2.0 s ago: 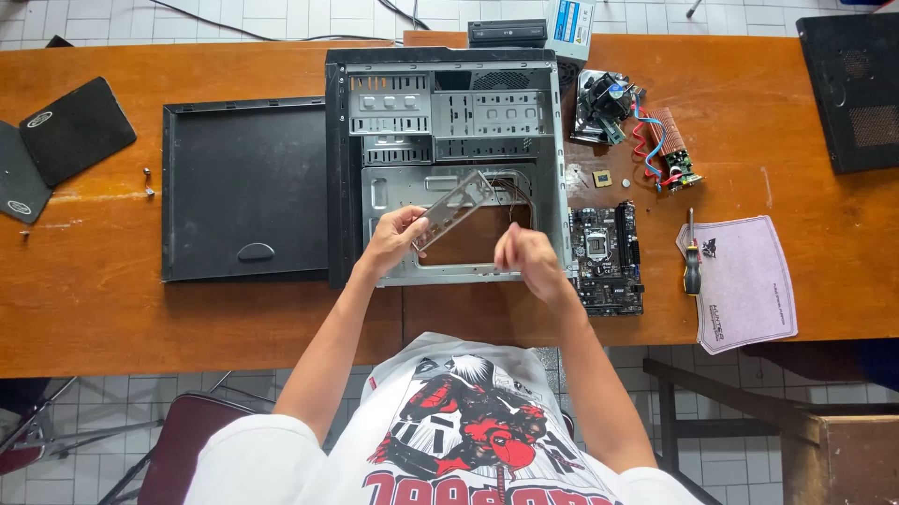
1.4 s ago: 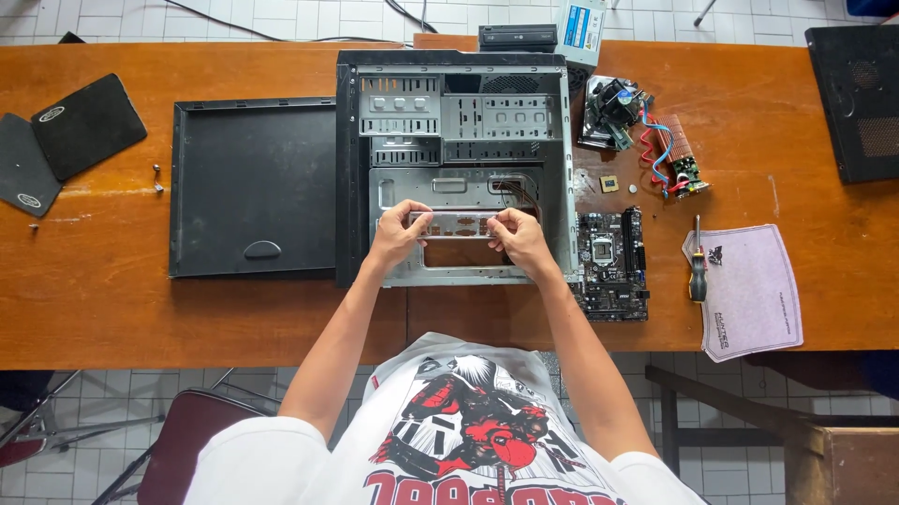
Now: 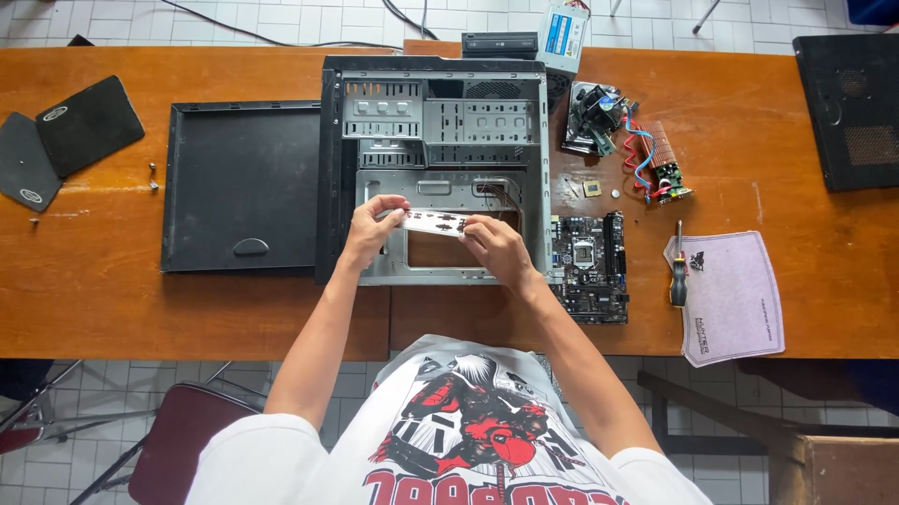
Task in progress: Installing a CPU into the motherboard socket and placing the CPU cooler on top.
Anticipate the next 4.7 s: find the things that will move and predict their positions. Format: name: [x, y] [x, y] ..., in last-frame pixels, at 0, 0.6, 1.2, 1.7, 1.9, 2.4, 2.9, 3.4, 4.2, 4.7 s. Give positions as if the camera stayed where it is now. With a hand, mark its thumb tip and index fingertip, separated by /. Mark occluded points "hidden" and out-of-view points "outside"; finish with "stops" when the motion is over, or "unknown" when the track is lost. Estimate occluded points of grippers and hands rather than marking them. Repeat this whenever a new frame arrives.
silver I/O shield plate: [437, 223] [635, 181] [646, 261] stops
black motherboard: [589, 268] [589, 268] [589, 268] [589, 268] [590, 268] [594, 266] [666, 224] [569, 197] [441, 230] [445, 230]
left hand: [404, 211]/[403, 198] [417, 214]/[417, 223] [418, 218]/[415, 234] [418, 215]/[414, 232] [418, 215]/[414, 231] [415, 216]/[414, 226] [417, 216]/[415, 221] [419, 205]/[434, 206] [411, 221]/[408, 223] [414, 222]/[409, 225]
right hand: [464, 235]/[465, 232] [647, 216]/[648, 218] [645, 287]/[666, 292] [631, 268]/[632, 279] [604, 269]/[631, 273] [615, 259]/[627, 269] [713, 215]/[712, 239] [593, 189]/[576, 191] [490, 219]/[486, 222] [478, 217]/[474, 219]

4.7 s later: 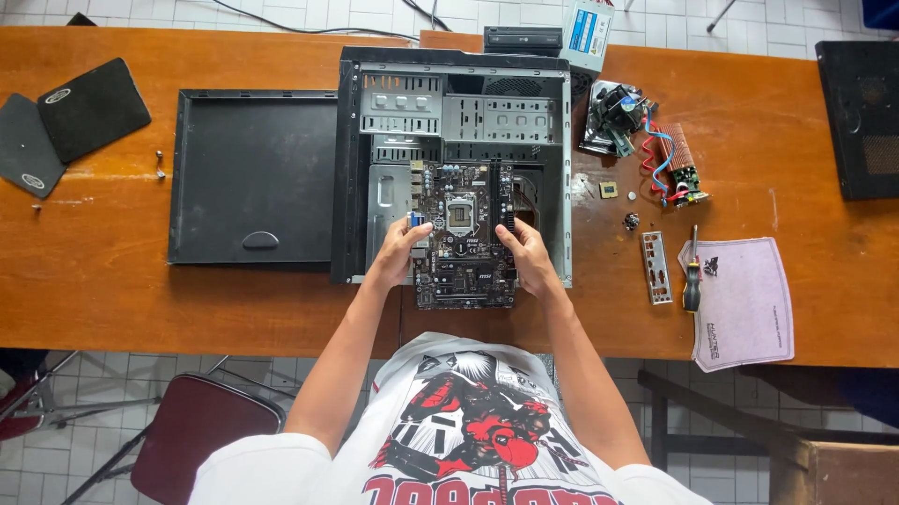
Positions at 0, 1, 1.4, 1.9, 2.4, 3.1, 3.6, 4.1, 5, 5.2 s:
black motherboard: [465, 234] [443, 232] [445, 234] [444, 235] [442, 238] [446, 241] [447, 240] [444, 240] [431, 238] [434, 238]
left hand: [431, 224]/[426, 226] [411, 223]/[405, 230] [414, 226]/[406, 232] [415, 227]/[405, 232] [417, 228]/[406, 232] [420, 233]/[409, 237] [420, 231]/[409, 235] [407, 226]/[401, 232] [401, 223]/[394, 228] [396, 223]/[391, 228]
right hand: [498, 222]/[494, 223] [478, 220]/[483, 220] [469, 227]/[482, 223] [464, 227]/[479, 223] [454, 229]/[469, 219] [473, 236]/[482, 229] [472, 237]/[485, 219] [482, 234]/[499, 195] [451, 260]/[444, 234] [450, 255]/[445, 229]

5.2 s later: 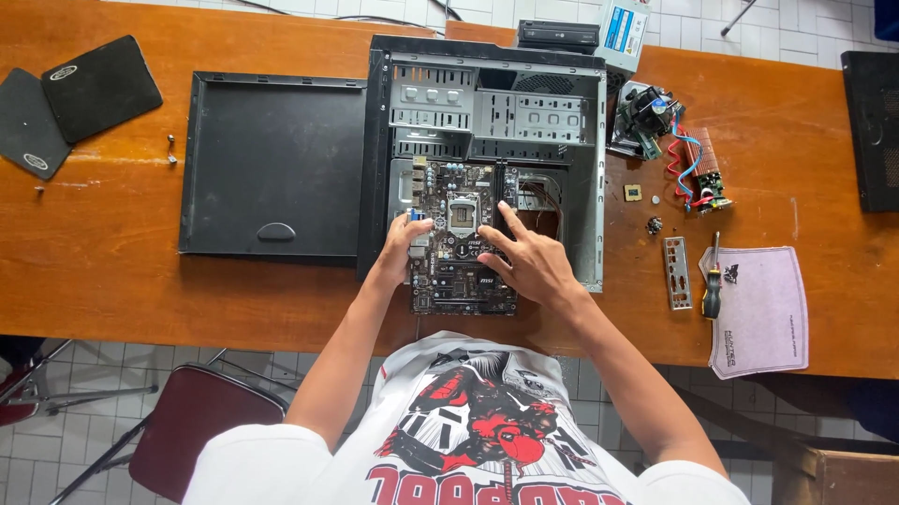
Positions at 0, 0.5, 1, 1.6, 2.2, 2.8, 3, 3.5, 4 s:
right hand: [483, 256]/[478, 228] [485, 221]/[490, 218] [493, 169]/[494, 167] [497, 166]/[491, 148] [486, 163]/[488, 151] [491, 183]/[517, 173] [486, 184]/[507, 180] [503, 192]/[520, 193] [601, 162]/[589, 164]

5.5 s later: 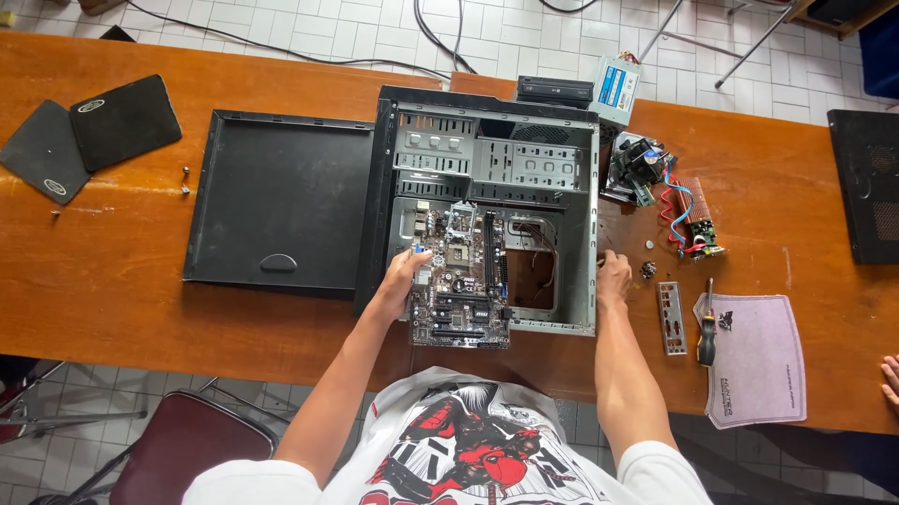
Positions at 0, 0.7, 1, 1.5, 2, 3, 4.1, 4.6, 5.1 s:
square CPU chip: hidden [584, 188] [488, 240] [506, 242] [517, 241] [514, 238] [517, 237] [513, 236] [519, 243]
right hand: [598, 265]/[601, 258] [583, 187]/[599, 168] [499, 235]/[489, 219] [520, 241]/[513, 225] [531, 238]/[524, 225] [522, 245]/[521, 223] [523, 248]/[522, 222] [530, 239]/[509, 221] [542, 233]/[495, 220]

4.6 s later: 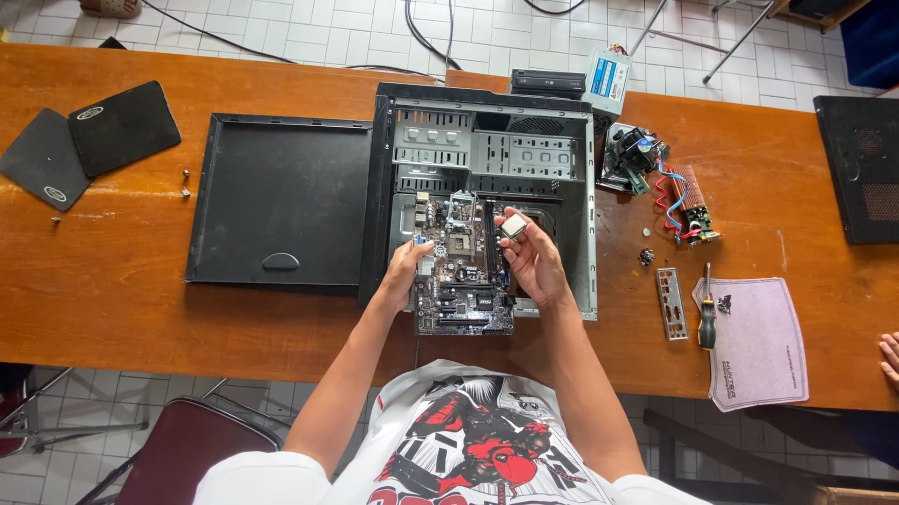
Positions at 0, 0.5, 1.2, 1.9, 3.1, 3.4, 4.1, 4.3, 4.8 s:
black motherboard: [464, 264] [463, 263] [463, 264] [465, 263] [463, 261] [465, 259] [466, 244] [464, 239] [466, 237]
square CPU chip: [514, 224] [521, 228] [516, 234] [484, 230] [481, 226] [484, 228] [480, 212] [473, 213] [456, 222]
left hand: [428, 244]/[426, 251] [423, 245]/[422, 252] [430, 246]/[429, 250] [424, 247]/[422, 251] [426, 245]/[424, 249] [428, 249]/[425, 250] [449, 260]/[440, 247] stops
right hand: [531, 226]/[509, 210] [544, 218]/[497, 208] [543, 231]/[505, 211] [482, 245]/[490, 217] [475, 238]/[484, 217] [488, 229]/[484, 219] [489, 217]/[481, 204] [481, 218]/[475, 206] [449, 235]/[464, 213]

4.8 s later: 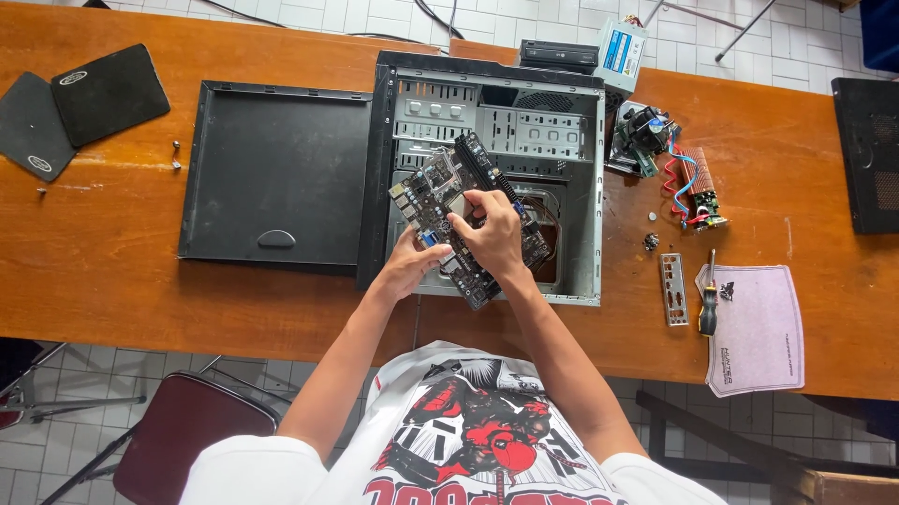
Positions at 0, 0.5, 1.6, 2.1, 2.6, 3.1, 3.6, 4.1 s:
black motherboard: [468, 220] [468, 221] [469, 223] [468, 225] [469, 228] [482, 244] stops
square CPU chip: [458, 205] [458, 206] [457, 207] [456, 207] [459, 210] [474, 229] stops
left hand: [456, 247]/[443, 225] [461, 248]/[444, 227] [459, 244]/[445, 220] [455, 244]/[442, 223] [447, 243]/[437, 227] [453, 255]/[445, 237] stops
right hand: [450, 217]/[467, 195] [447, 215]/[467, 197] [448, 216]/[465, 202] [451, 214]/[462, 204] [456, 218]/[466, 206] [489, 226]/[540, 183] [487, 231]/[532, 195] [489, 233]/[531, 202]

